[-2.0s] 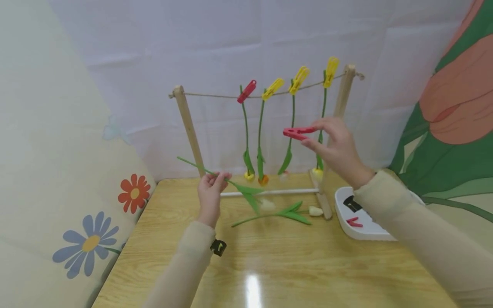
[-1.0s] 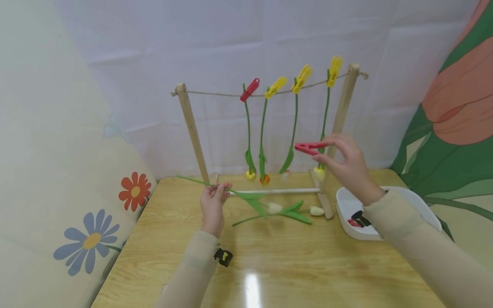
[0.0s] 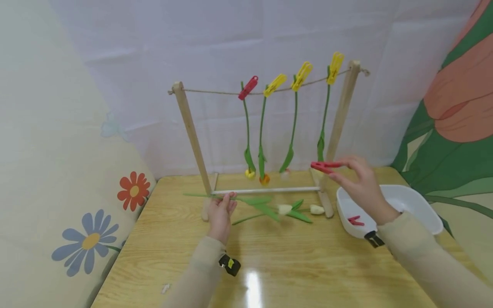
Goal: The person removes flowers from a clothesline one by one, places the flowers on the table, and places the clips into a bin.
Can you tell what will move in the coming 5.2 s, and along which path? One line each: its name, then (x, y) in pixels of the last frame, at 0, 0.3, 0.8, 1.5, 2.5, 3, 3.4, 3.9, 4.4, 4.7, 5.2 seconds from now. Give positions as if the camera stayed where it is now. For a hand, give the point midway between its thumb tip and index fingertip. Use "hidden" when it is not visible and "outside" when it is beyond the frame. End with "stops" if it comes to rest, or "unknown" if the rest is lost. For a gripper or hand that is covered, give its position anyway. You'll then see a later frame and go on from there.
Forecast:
white tulip: (242, 200) (246, 204) (249, 206) (260, 208) (270, 212) (274, 212) (278, 212) stops
red clothespin: (324, 167) (328, 170) (334, 173) (345, 182) (354, 189) (356, 193) (356, 196) (355, 196) (354, 198) (352, 200) (349, 200)
left hand: (230, 195) (233, 199) (234, 205) (242, 209) (256, 210) (264, 208) (268, 208) stops
right hand: (336, 171) (339, 174) (345, 177) (353, 184) (363, 190) (365, 195) (364, 199) (362, 199) (362, 201) (359, 202) (355, 204)

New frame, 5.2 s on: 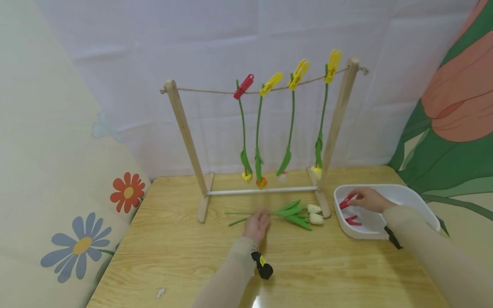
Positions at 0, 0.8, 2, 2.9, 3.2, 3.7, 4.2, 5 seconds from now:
red clothespin: (347, 201) (347, 208) (348, 213) stops
left hand: (265, 210) (262, 217) (251, 223) (237, 202) (238, 195) (236, 186) (235, 173) (237, 146)
right hand: (352, 205) (354, 211) (366, 209) (366, 207) (362, 208) (353, 206) (347, 197) (340, 196)

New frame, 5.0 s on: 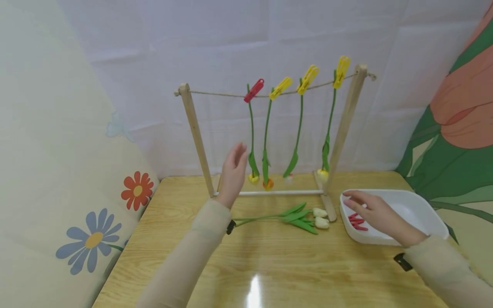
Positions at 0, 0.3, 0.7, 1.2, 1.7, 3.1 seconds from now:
left hand: (246, 147) (250, 140) (253, 131) stops
right hand: (347, 200) (346, 199) (339, 192) (327, 173) (318, 155) unknown

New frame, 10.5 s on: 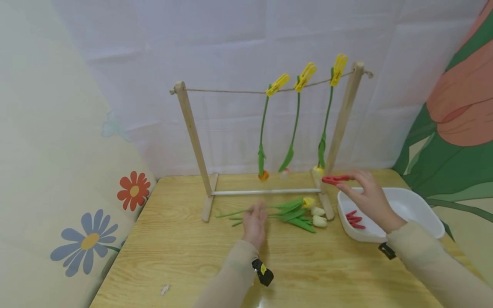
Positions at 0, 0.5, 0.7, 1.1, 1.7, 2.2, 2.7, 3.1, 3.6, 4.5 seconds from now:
yellow tulip: (265, 208) (268, 208) (268, 208) (273, 213) (274, 215) stops
red clothespin: (335, 180) (346, 186) (349, 186) (353, 191) (362, 201) (367, 207) (370, 211) (370, 216) (372, 221) (372, 225)
left hand: (260, 207) (263, 208) (263, 208) (265, 210) (267, 211) (265, 215) (264, 219) (265, 221) (264, 222) (257, 215)
right hand: (344, 182) (355, 188) (358, 189) (362, 192) (369, 203) (374, 210) (377, 214) (377, 218) (381, 224) (377, 212)

